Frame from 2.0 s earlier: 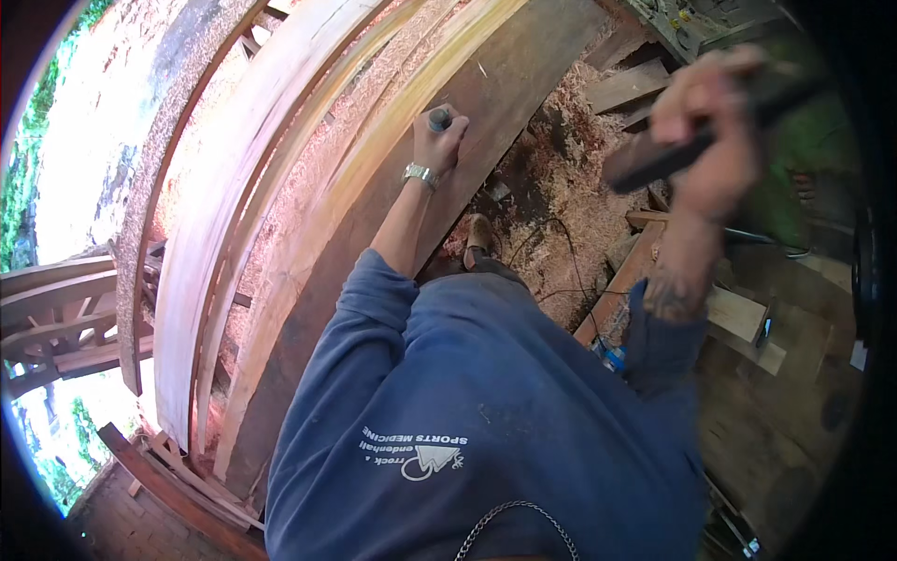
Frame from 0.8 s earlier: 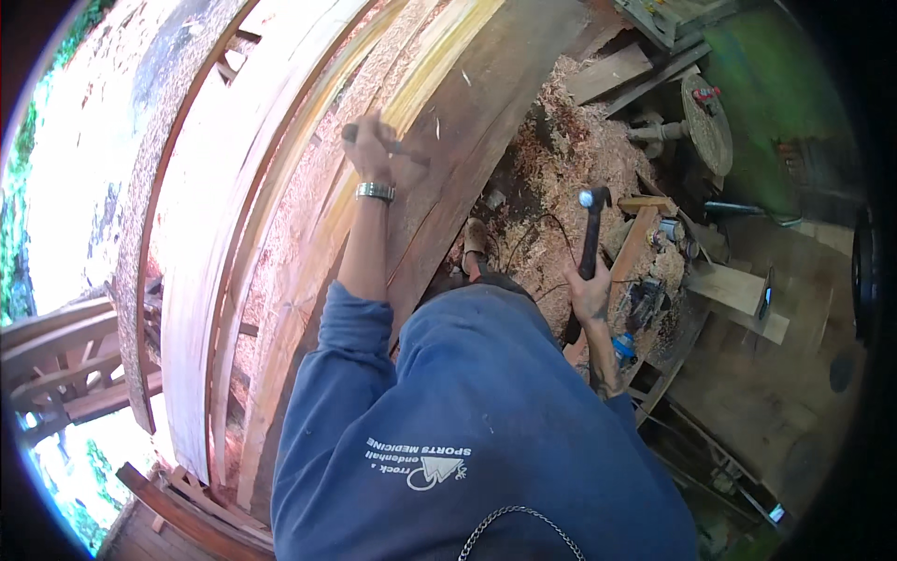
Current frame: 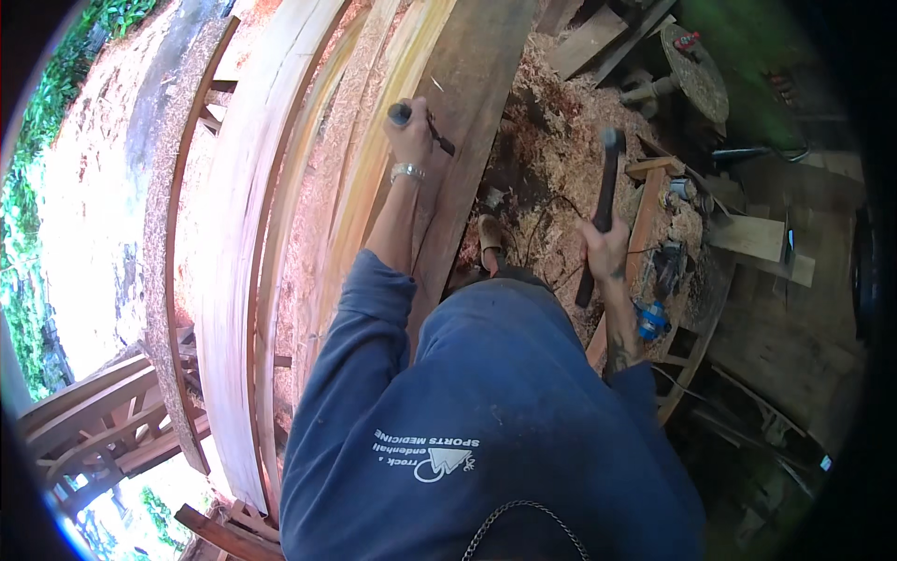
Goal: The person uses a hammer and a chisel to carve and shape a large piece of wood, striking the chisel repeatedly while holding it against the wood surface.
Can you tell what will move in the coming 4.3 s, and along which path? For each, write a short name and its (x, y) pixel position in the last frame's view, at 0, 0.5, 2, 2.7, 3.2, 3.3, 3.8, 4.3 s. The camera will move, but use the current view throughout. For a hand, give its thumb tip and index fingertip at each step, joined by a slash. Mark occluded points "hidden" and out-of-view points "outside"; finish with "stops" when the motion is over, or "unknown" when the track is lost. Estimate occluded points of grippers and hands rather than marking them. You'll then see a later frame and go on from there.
black claw hammer: (605, 203) (508, 84) (616, 152) (499, 50) (567, 66) (583, 84) (591, 72) outside
blue-handled chisel: (421, 126) (442, 114) (439, 80) (424, 84) (413, 86) (416, 73) (439, 58) (443, 51)
left hand: (420, 96)/(423, 110) (461, 103)/(459, 113) (439, 59)/(439, 67) (467, 56)/(464, 57) (394, 58)/(395, 68) (401, 46)/(402, 58) (430, 33)/(432, 40) (457, 38)/(462, 47)
right hand: (581, 216)/(591, 218) (524, 113)/(527, 96) (607, 168)/(613, 166) (534, 65)/(526, 50) (570, 83)/(568, 74) (584, 101)/(583, 95) (591, 93)/(595, 88) unknown

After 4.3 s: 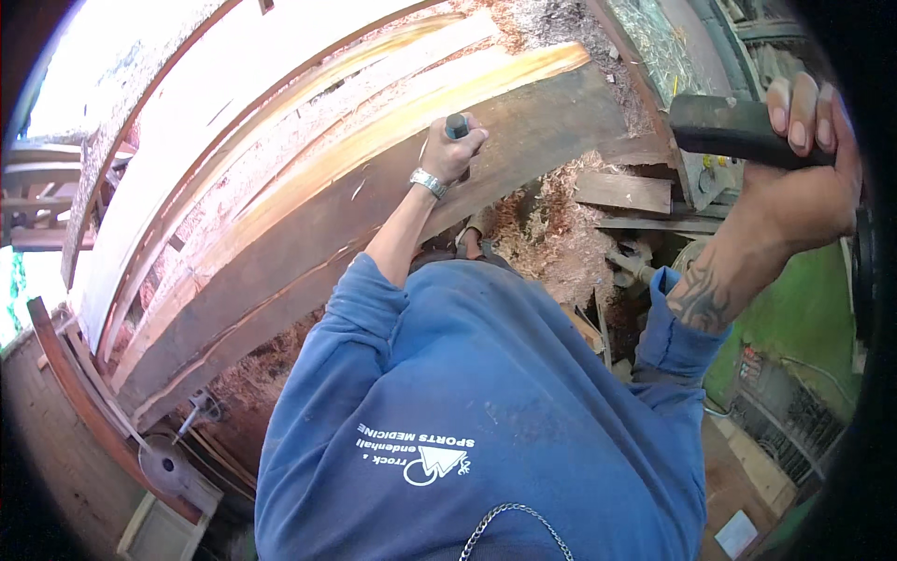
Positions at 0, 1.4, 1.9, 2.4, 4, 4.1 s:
black claw hammer: (764, 136) (564, 276) (597, 242) (563, 159) (632, 222) (651, 209)
blue-handled chisel: (455, 129) (459, 130) (496, 111) (505, 126) (532, 106) (538, 107)
left hand: (481, 128)/(476, 139) (466, 96)/(453, 109) (518, 108)/(511, 121) (538, 121)/(530, 128) (548, 100)/(541, 112) (553, 101)/(545, 112)

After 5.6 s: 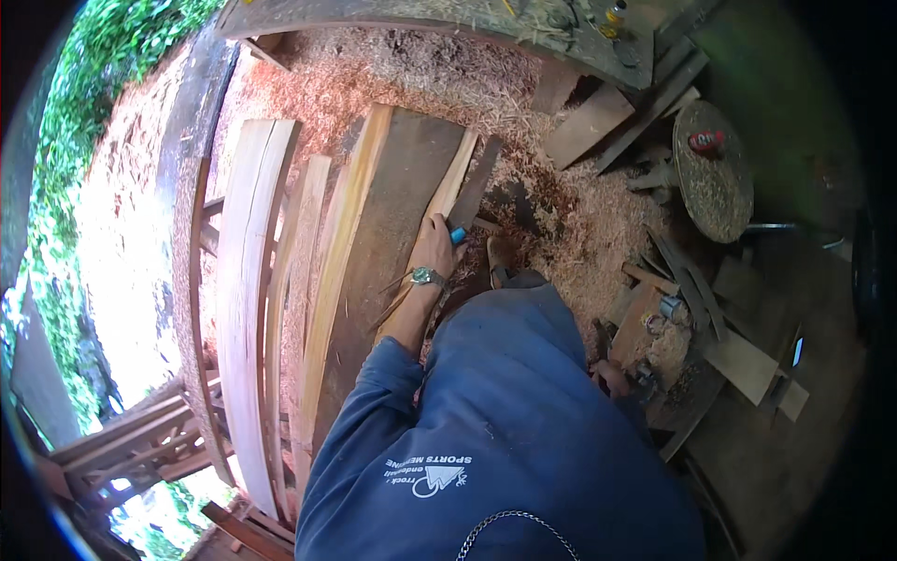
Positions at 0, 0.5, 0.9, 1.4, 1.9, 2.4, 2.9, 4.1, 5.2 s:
black claw hammer: hidden (580, 232) (408, 183) (398, 218) (398, 218) (391, 233) (385, 226) (459, 136) (610, 208)
blue-handled chisel: (432, 255) (428, 295) (438, 315) (405, 435) (386, 456) (336, 466) (366, 419) (367, 235) (411, 109)
long dark strip of wood: (392, 330) (390, 379) (384, 401) (377, 436) (355, 462) (312, 484) (282, 323) stops
left hand: (463, 240)/(441, 222) (453, 281)/(430, 259) (439, 321)/(420, 304) (402, 431)/(391, 437) (365, 454)/(374, 457) (313, 458)/(323, 458) (364, 413)/(362, 411) (344, 223)/(340, 215) (394, 83)/(402, 102)
right hand: (596, 362)/(595, 372) (571, 258)/(582, 251) (439, 187)/(441, 169) (450, 258)/(418, 254) (457, 262)/(433, 262) (378, 260)/(362, 264) (336, 269)/(324, 256) (459, 145)/(459, 139) (590, 199)/(599, 207)

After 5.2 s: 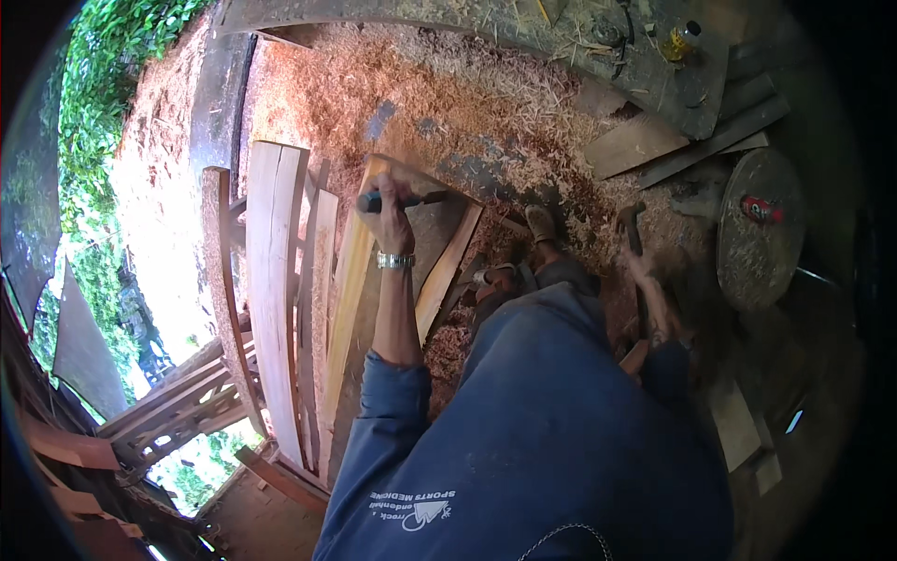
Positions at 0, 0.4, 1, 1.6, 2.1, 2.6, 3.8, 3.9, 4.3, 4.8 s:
black claw hammer: (638, 259) (594, 168) (495, 98) (593, 131) (565, 190) (405, 200) (447, 169) (398, 151) (444, 203) (574, 198)
blue-handled chisel: (401, 201) (401, 194) (415, 162) (361, 245) (397, 218) (395, 197) (383, 224) (382, 226) (394, 231) (369, 279)
left hand: (380, 171)/(392, 187) (395, 164)/(400, 177) (424, 147)/(426, 164) (337, 222)/(351, 232) (391, 191)/(398, 203) (405, 178)/(412, 190) (388, 209)/(393, 222) (387, 211)/(392, 224) (383, 214)/(386, 215) (356, 258)/(364, 269)
right hand: (618, 247)/(629, 251) (570, 160)/(587, 174) (438, 159)/(423, 131) (537, 162)/(561, 149) (533, 220)/(552, 203) (418, 206)/(416, 195) (392, 239)/(397, 210) (334, 251)/(345, 226) (445, 223)/(427, 205) (558, 225)/(561, 211)

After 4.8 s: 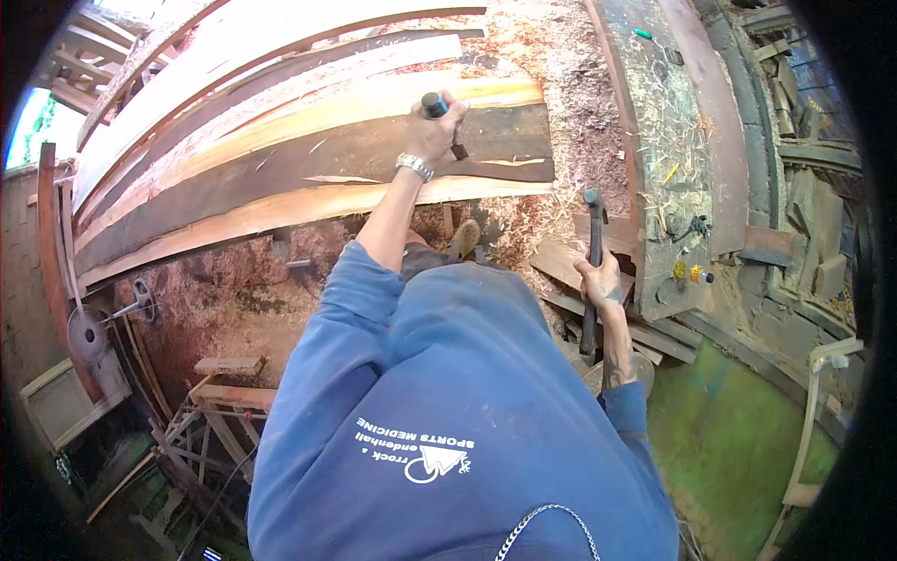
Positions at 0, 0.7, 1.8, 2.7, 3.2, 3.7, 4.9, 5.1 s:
black claw hammer: (594, 255) (737, 129) (583, 128) (645, 180) (521, 134) (683, 105) (585, 302) (574, 300)
blue-handled chisel: (444, 123) (471, 104) (468, 102) (476, 109) (471, 114) (470, 112) (361, 137) (379, 128)
left hand: (465, 101)/(456, 114) (495, 107)/(484, 113) (497, 103)/(487, 110) (494, 108)/(485, 115) (486, 120)/(481, 123) (496, 114)/(484, 120) (350, 97)/(352, 119) (390, 95)/(381, 107)
right hand: (578, 257)/(585, 253) (721, 126)/(712, 141) (572, 140)/(578, 130) (613, 174)/(624, 178) (536, 151)/(538, 138) (617, 97)/(620, 94) (566, 304)/(574, 306) (553, 300)/(561, 303)

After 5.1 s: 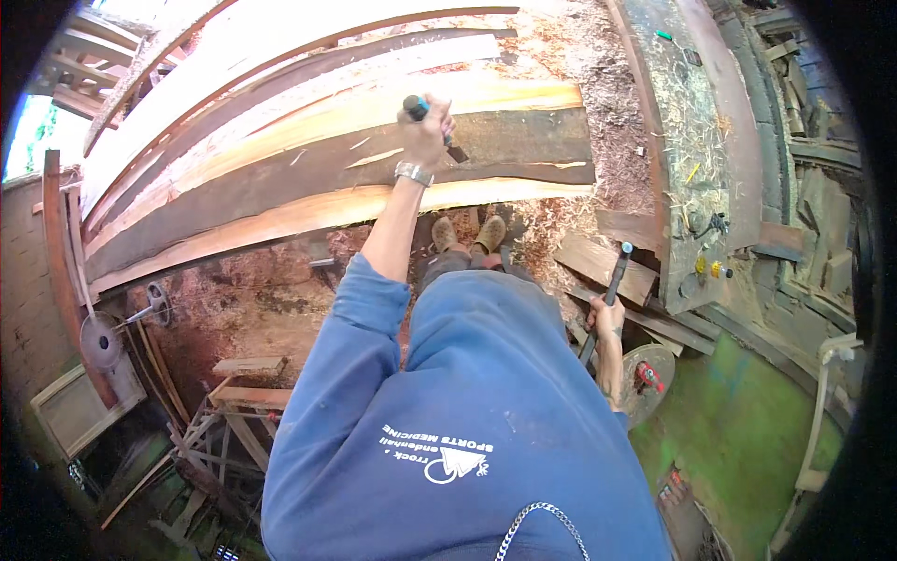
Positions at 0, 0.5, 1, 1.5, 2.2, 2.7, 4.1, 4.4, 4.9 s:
black claw hammer: (610, 295) (599, 264) (656, 156) (546, 158) (643, 194) (637, 266) (609, 273) (606, 263) hidden
blue-handled chisel: (435, 128) (488, 108) (485, 120) (492, 124) (442, 147) (476, 199) (501, 152) (445, 159) (480, 190)
left hand: (446, 94)/(437, 106) (508, 107)/(497, 120) (507, 116)/(496, 130) (513, 127)/(511, 122) (456, 143)/(455, 145) (502, 199)/(508, 161) (539, 167)/(539, 161) (472, 153)/(470, 133) (480, 201)/(474, 178)
right hand: (591, 294)/(598, 298) (576, 266)/(586, 268) (622, 148)/(635, 146) (553, 175)/(552, 161) (619, 178)/(629, 183) (620, 252)/(627, 258) (607, 250)/(610, 260) (598, 249)/(602, 260) (580, 248)/(582, 258)

